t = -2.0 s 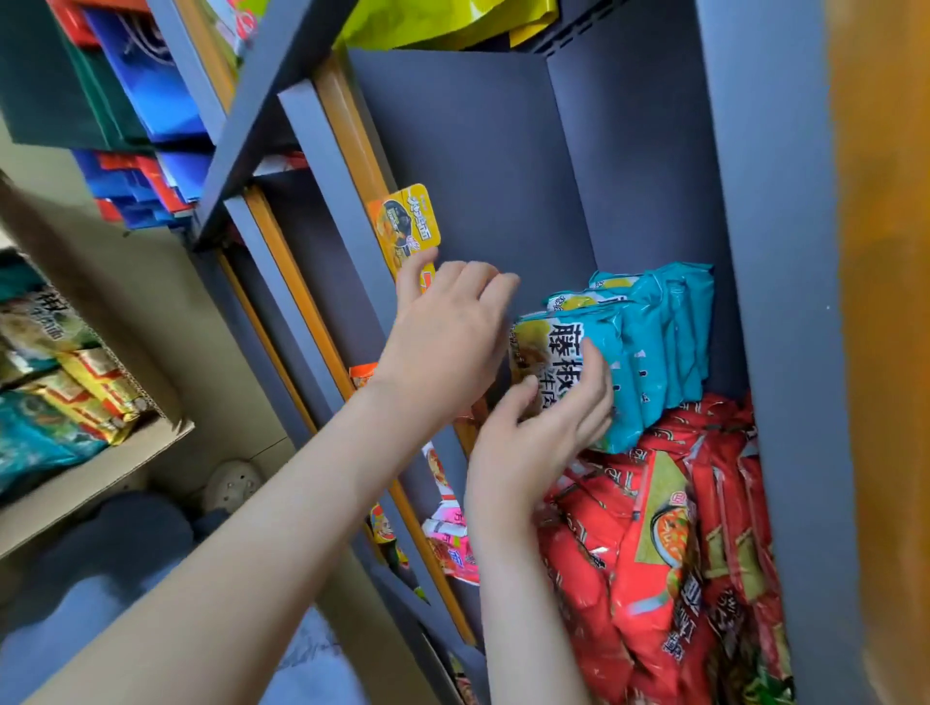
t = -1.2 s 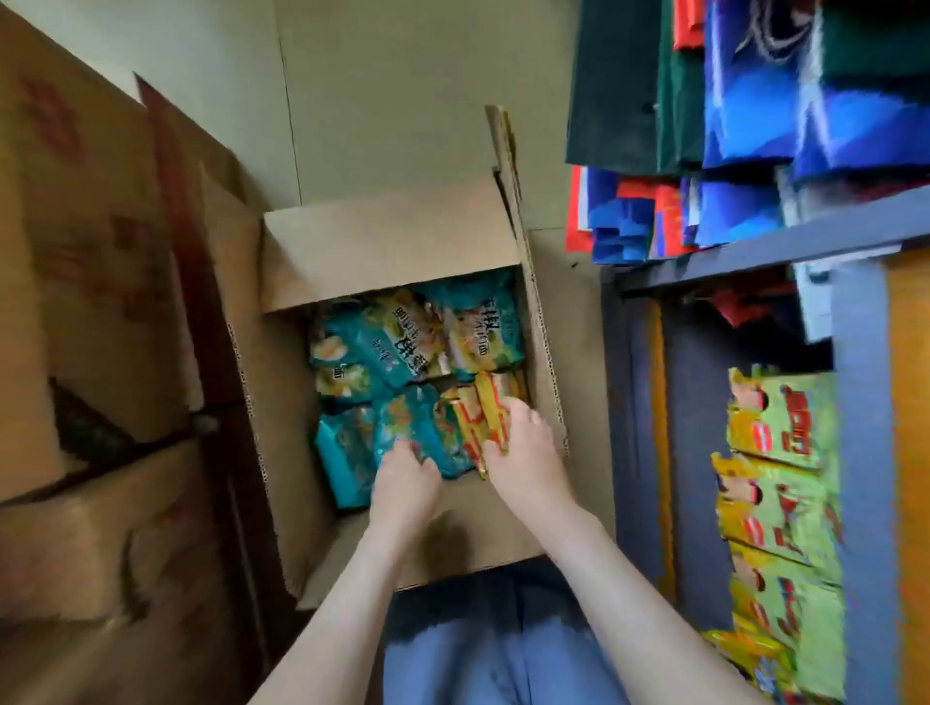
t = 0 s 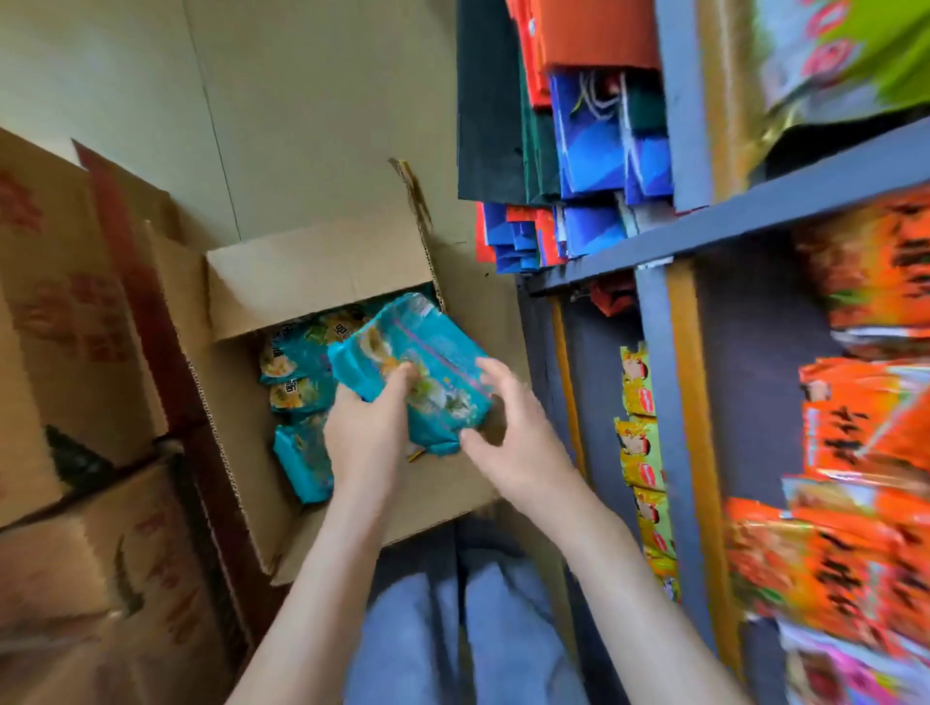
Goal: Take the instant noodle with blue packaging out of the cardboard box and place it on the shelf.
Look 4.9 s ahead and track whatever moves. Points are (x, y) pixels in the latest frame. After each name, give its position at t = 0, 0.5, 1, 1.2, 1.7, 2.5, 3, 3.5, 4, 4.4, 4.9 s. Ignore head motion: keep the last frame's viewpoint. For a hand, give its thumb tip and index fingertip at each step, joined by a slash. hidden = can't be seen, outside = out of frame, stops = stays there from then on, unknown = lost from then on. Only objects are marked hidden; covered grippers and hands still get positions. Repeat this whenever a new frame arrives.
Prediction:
teal-blue instant noodle packet: (414, 371) (928, 675) hidden hidden hidden hidden hidden hidden hidden hidden hidden
teal-blue instant noodle packet: (327, 337) (327, 337) (327, 337) (327, 337) (327, 337) (327, 337) (327, 337) (327, 337) (330, 348) (351, 358) (500, 452)
right hand: (464, 432)/(473, 357) outside/(804, 500) outside unknown

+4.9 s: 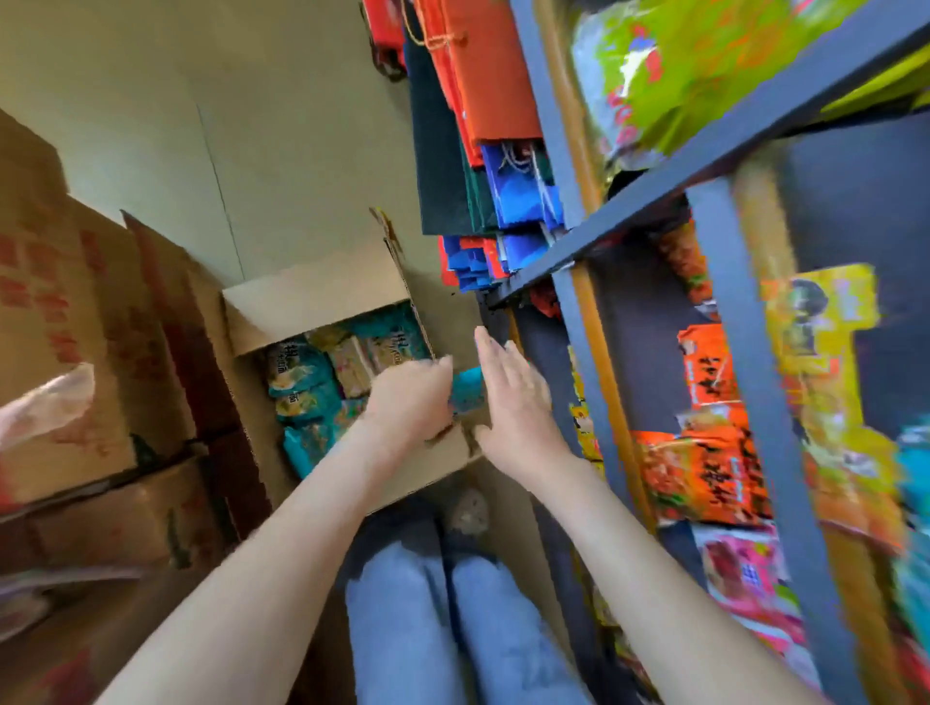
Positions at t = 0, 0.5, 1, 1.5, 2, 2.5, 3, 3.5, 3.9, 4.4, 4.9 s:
teal-blue instant noodle packet: (458, 388) outside outside outside outside outside outside outside outside stops
left hand: (450, 390)/(448, 353) (655, 481)/(699, 416) (824, 515)/(747, 451) outside outside outside outside outside (749, 392)/(763, 361) (373, 382)/(375, 371) (332, 422)/(317, 420)
right hand: (490, 417)/(482, 322) (655, 488)/(684, 452) (858, 571)/(906, 570) outside outside outside outside outside (761, 454)/(794, 386) (453, 376)/(439, 361) (401, 391)/(396, 382)

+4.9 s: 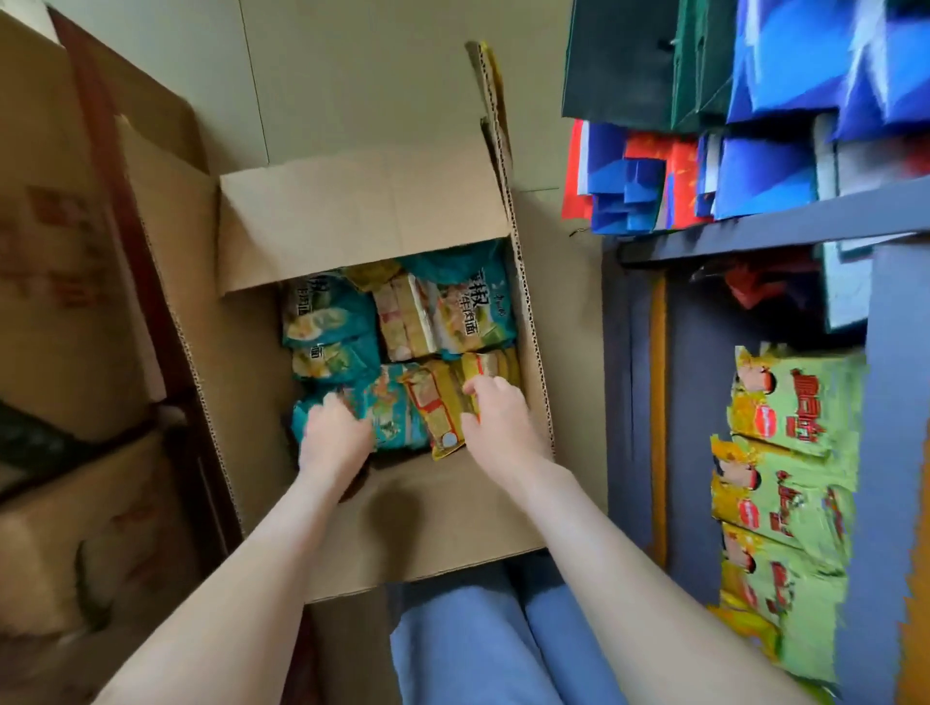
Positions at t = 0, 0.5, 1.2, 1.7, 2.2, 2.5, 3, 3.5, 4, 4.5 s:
teal-blue instant noodle packet: (317, 419) (337, 429) (501, 400) hidden hidden hidden hidden hidden hidden hidden
left hand: (359, 417)/(339, 404) (349, 430)/(318, 442) (561, 437)/(529, 455) unknown
right hand: (473, 404)/(465, 381) (455, 396)/(450, 375) (579, 628)/(662, 397) unknown

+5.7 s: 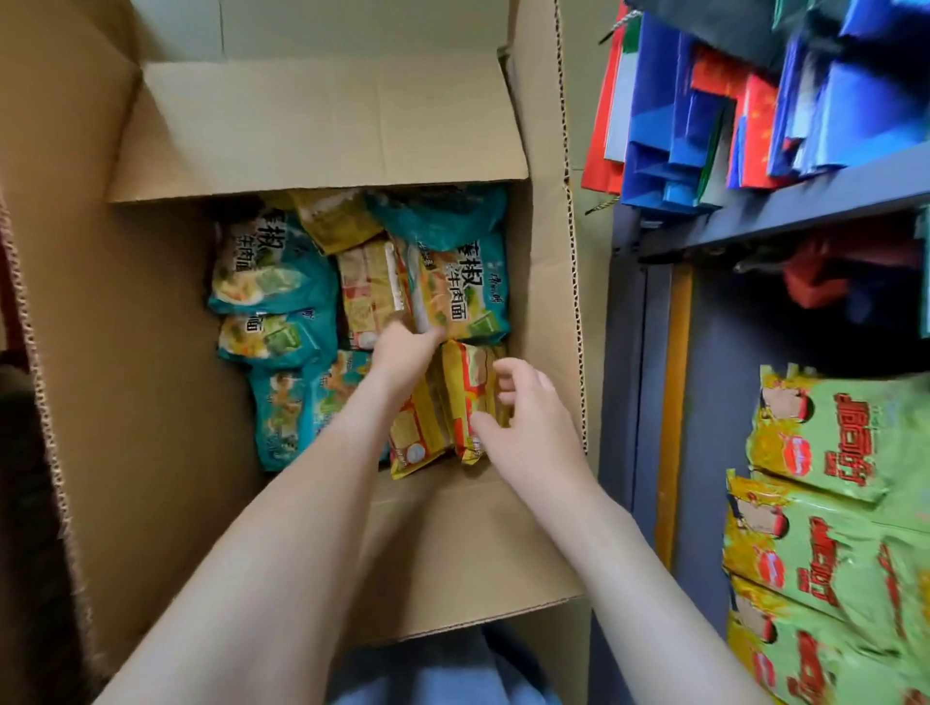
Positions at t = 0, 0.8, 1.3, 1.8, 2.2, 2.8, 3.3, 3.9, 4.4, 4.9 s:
teal-blue instant noodle packet: (459, 291) (437, 303) hidden hidden hidden hidden hidden hidden hidden hidden
left hand: (444, 323)/(408, 321) (419, 321)/(401, 357) unknown
right hand: (475, 403)/(491, 351) (599, 367)/(630, 308) unknown

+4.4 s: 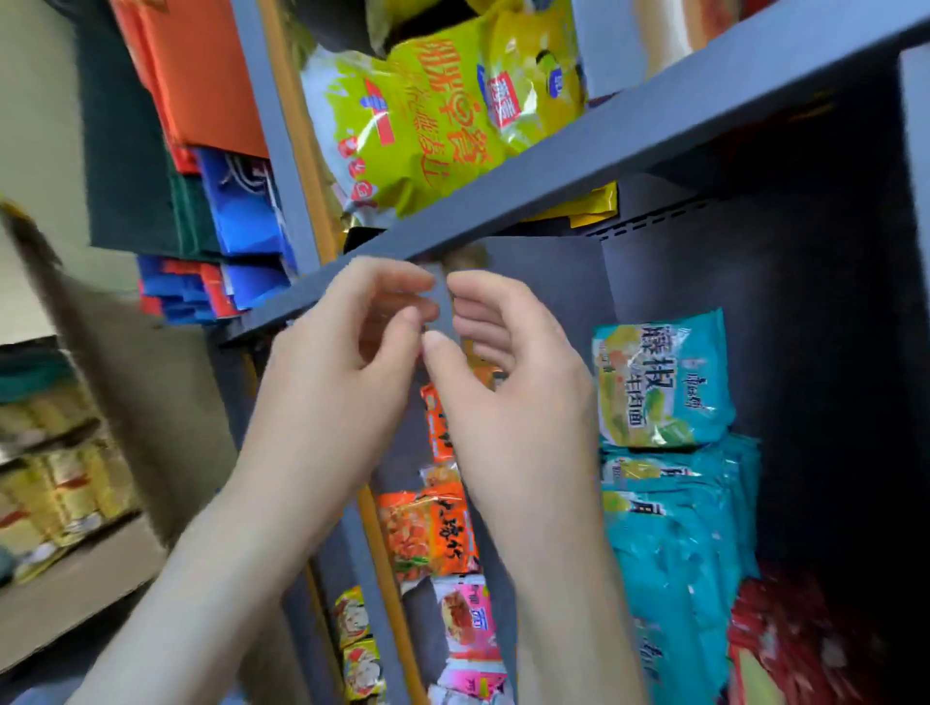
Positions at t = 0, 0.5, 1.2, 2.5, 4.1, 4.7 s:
teal-blue instant noodle packet: outside outside outside (355, 420) (639, 388) (649, 393)
left hand: (420, 306)/(449, 282) outside outside (240, 372)/(197, 322) (627, 440)/(583, 390) (608, 439)/(613, 367)
right hand: (423, 336)/(434, 275) outside (35, 497)/(30, 477) (384, 426)/(376, 386) (665, 395)/(659, 376) (662, 403)/(698, 379)

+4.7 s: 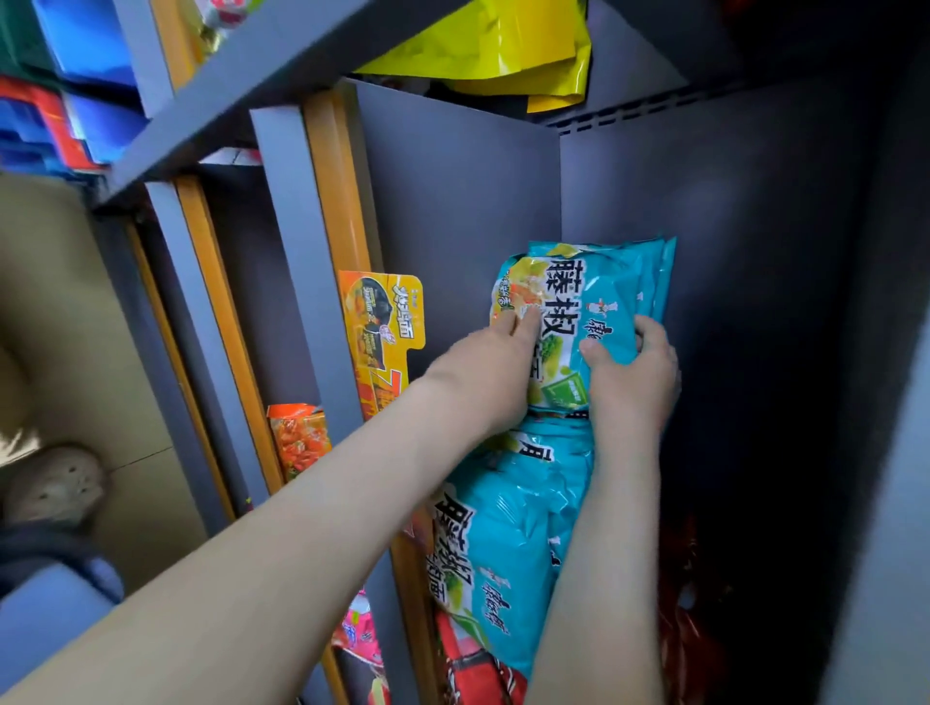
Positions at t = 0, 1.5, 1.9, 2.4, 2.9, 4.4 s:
teal-blue instant noodle packet: (570, 327) hidden hidden hidden hidden (627, 428)
teal-blue instant noodle packet: outside outside outside outside outside (398, 397)
left hand: (512, 374)/(535, 292) outside outside outside outside (327, 444)/(307, 282)
right hand: (582, 340)/(628, 317) outside outside outside outside (361, 485)/(433, 404)

